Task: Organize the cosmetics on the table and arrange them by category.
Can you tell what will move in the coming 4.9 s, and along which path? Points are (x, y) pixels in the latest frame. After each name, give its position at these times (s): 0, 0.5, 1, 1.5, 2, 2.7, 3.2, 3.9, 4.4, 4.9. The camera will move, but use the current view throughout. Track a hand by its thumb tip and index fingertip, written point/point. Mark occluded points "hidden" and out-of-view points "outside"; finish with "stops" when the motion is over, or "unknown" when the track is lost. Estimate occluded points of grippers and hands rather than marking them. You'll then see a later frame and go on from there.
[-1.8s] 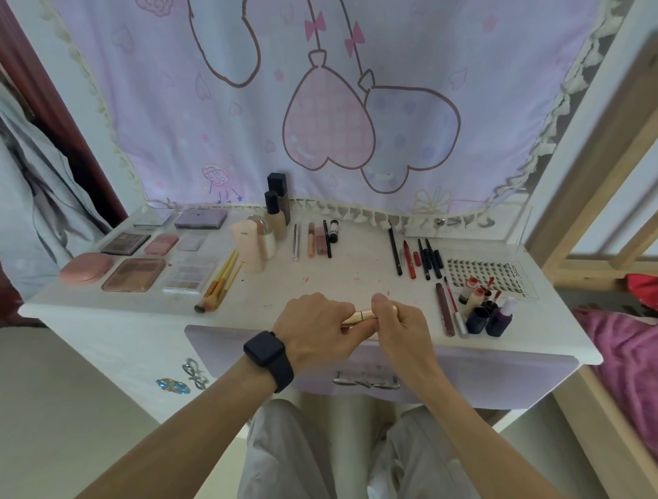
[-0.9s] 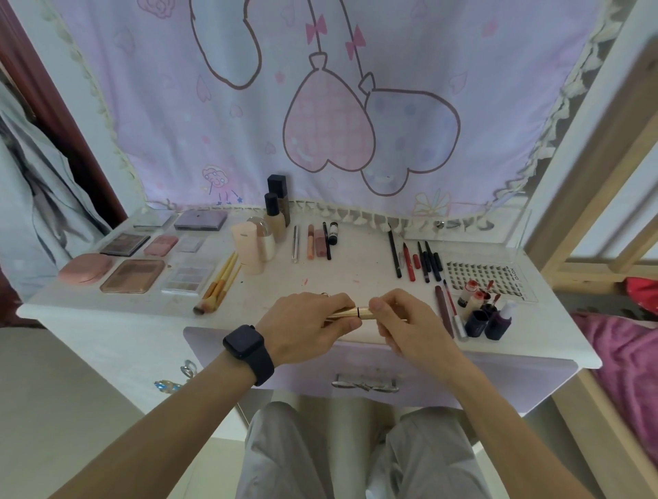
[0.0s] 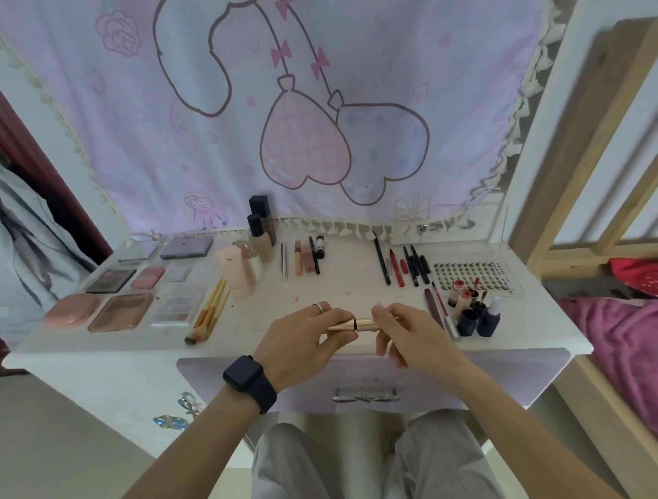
gold mascara tube: (341, 326) (340, 328) (339, 327) (327, 322) (328, 316) (326, 314) (313, 268) (353, 255) stops
gold mascara cap with wand: (370, 324) (370, 328) (374, 325) (386, 316) (390, 315) (394, 312) (428, 271) (387, 278) (389, 289) (382, 274)
left hand: (352, 328)/(353, 318) (350, 330)/(353, 316) (349, 330)/(355, 318) (343, 323)/(340, 319) (342, 323)/(342, 311) (339, 313)/(340, 310) (313, 266)/(320, 270) (353, 261)/(353, 254) (361, 259)/(356, 266) (353, 261)/(355, 252)
right hand: (372, 306)/(370, 326) (372, 322)/(369, 325) (374, 324)/(367, 317) (390, 320)/(380, 307) (390, 317)/(385, 307) (398, 312)/(390, 305) (445, 273)/(428, 269) (388, 284)/(389, 281) (388, 293)/(389, 282) (376, 275)/(383, 264)

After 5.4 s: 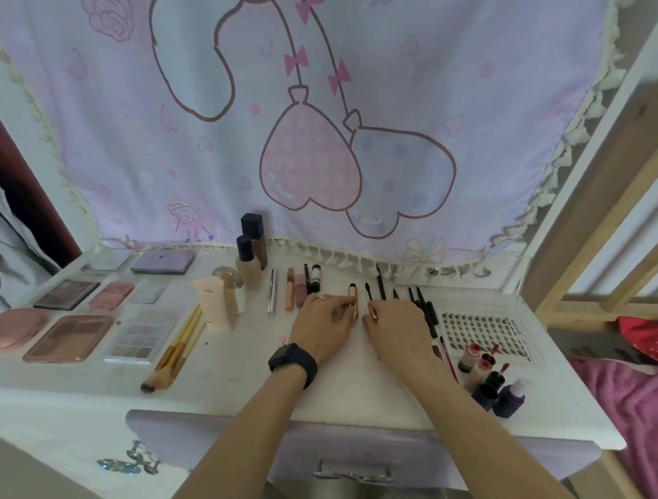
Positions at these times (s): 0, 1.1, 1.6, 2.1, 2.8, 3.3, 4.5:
gold mascara tube: (353, 298) (363, 301) (369, 299) (359, 300) stops
white lip tint bottle: (316, 274) (316, 274) (316, 274) (316, 274) (316, 271) hidden (342, 364)
black lip tint cap with applicator: (316, 286) (316, 286) (316, 286) (316, 286) hidden hidden (363, 360)
left hand: (350, 305)/(354, 294) (368, 314)/(367, 299) (375, 312)/(376, 300) (364, 319)/(364, 303) (327, 298)/(321, 272) (327, 295)/(316, 292) (352, 365)/(351, 359)
right hand: (366, 310)/(372, 316) (380, 393)/(386, 374) (383, 399)/(388, 389) (383, 402)/(388, 389) (377, 410)/(378, 384) (378, 409)/(379, 384) (372, 352)/(361, 386)

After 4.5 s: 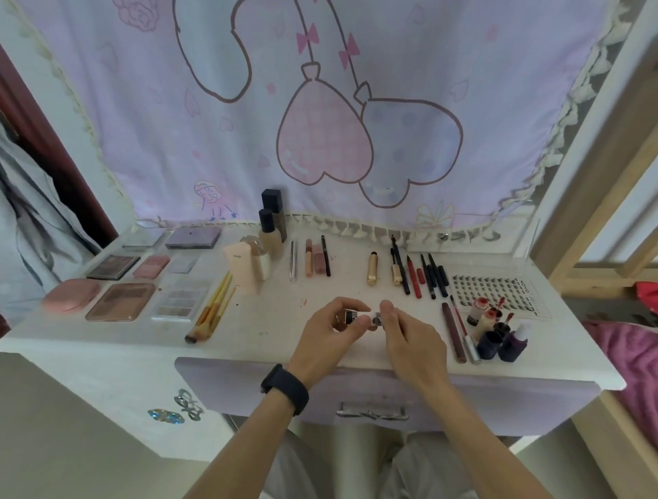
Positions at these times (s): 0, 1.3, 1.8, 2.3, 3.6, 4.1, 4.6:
white lip tint bottle: (359, 318) (373, 325) (372, 324) (371, 314) (367, 313) (359, 306) (351, 303)
black lip tint cap with applicator: (378, 321) (384, 326) (379, 325) (386, 318) (391, 315) stops
left hand: (368, 316)/(367, 311) (359, 303)/(347, 340) (363, 301)/(360, 336) (369, 311)/(373, 304) (362, 308)/(368, 303) (344, 297)/(353, 302) (336, 295)/(346, 298)
right hand: (385, 302)/(376, 335) (387, 315)/(388, 311) (383, 313)/(381, 316) (392, 305)/(389, 297) (394, 318)/(392, 306) stops

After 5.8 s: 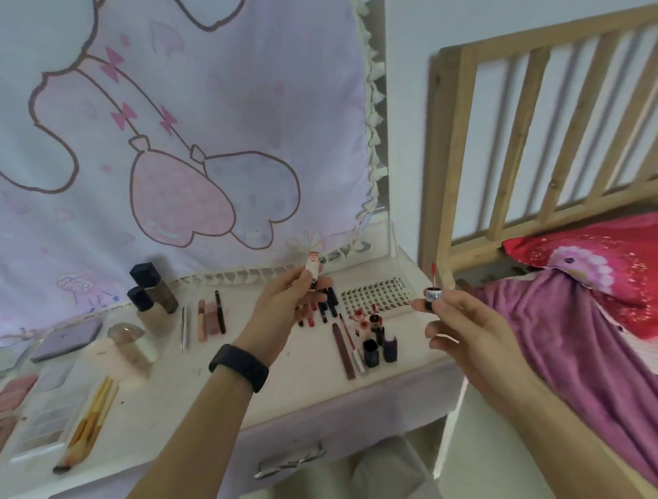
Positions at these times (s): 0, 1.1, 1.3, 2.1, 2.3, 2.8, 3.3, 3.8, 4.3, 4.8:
white lip tint bottle: (313, 266) (395, 306) (394, 311) (395, 315) (395, 315) (395, 316) (394, 310) stops
black lip tint cap with applicator: (433, 295) (415, 310) (415, 312) (409, 311) stops
left hand: (307, 272)/(320, 267) (402, 311)/(393, 294) (399, 317)/(388, 305) (401, 316)/(394, 305) (400, 314)/(393, 304) (403, 315)/(388, 311) (357, 270)/(356, 271) (218, 379)/(218, 365) (181, 385)/(177, 364) (183, 386)/(177, 364)
right hand: (433, 304)/(427, 299) (412, 315)/(416, 312) (412, 315)/(416, 312) (409, 315)/(413, 311) (408, 314)/(412, 312) (406, 316)/(411, 314) (432, 330)/(430, 316) (275, 384)/(264, 373) (222, 333)/(237, 328) (231, 326)/(227, 331)

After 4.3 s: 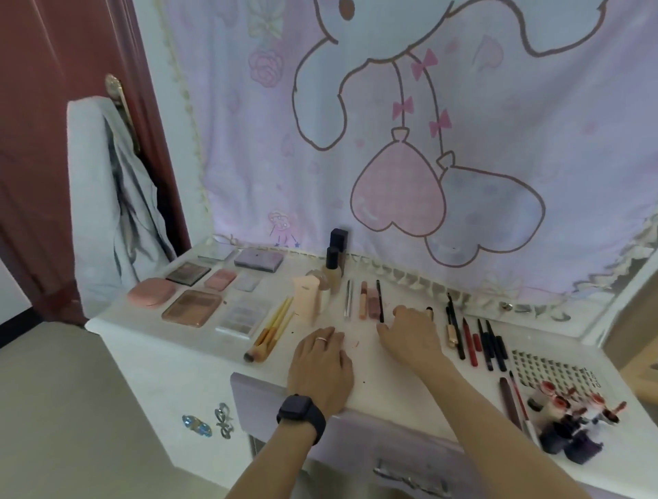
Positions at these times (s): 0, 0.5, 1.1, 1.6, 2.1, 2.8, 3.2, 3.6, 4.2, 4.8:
slim black eyeliner pencil: (380, 300) (375, 296) (404, 356) (423, 413) (417, 454) (386, 358) (392, 332) (401, 321) (422, 323) (420, 323)
small black eyeliner cap: hidden hidden (421, 400) (453, 442) (447, 467) (471, 426) (458, 384) (456, 360) (454, 364) (436, 315)
left hand: (343, 347)/(339, 326) (343, 349)/(339, 327) (351, 343)/(349, 322) (395, 384)/(401, 382) (406, 438)/(402, 461) (367, 376)/(374, 380) (396, 339)/(395, 344) (402, 324)/(384, 304) (426, 327)/(420, 327) (419, 322)/(413, 321)
right hand: (382, 322)/(393, 324) (392, 320)/(391, 323) (421, 398)/(416, 399) (461, 443)/(444, 454) (462, 463)/outside (487, 431)/(465, 448) (451, 394)/(449, 395) (448, 366)/(448, 366) (446, 370)/(449, 369) (438, 319)/(442, 327)

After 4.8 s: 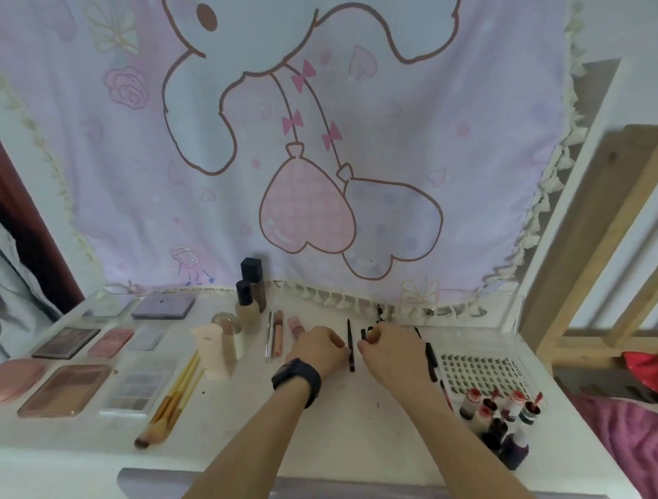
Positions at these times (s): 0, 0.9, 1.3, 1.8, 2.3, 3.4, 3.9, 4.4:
small black eyeliner cap: (363, 334) (363, 351) stops
chunky pink lip gloss tube: (296, 327) (296, 327) (296, 327) (296, 327) (310, 333) (349, 403) (353, 413) (353, 411)
left hand: (348, 345)/(343, 344) (352, 346)/(355, 342) (358, 350)/(359, 341) (350, 348)/(355, 340) (316, 341)/(305, 338) (322, 391)/(340, 396) (331, 386)/(343, 427) (327, 386)/(341, 426)
right hand: (364, 340)/(370, 348) (361, 448)/(363, 438) (360, 448)/(360, 447) (355, 453)/(360, 451) (349, 453)/(356, 445) (369, 404)/(362, 420) (367, 402)/(357, 426) (363, 406)/(361, 413)

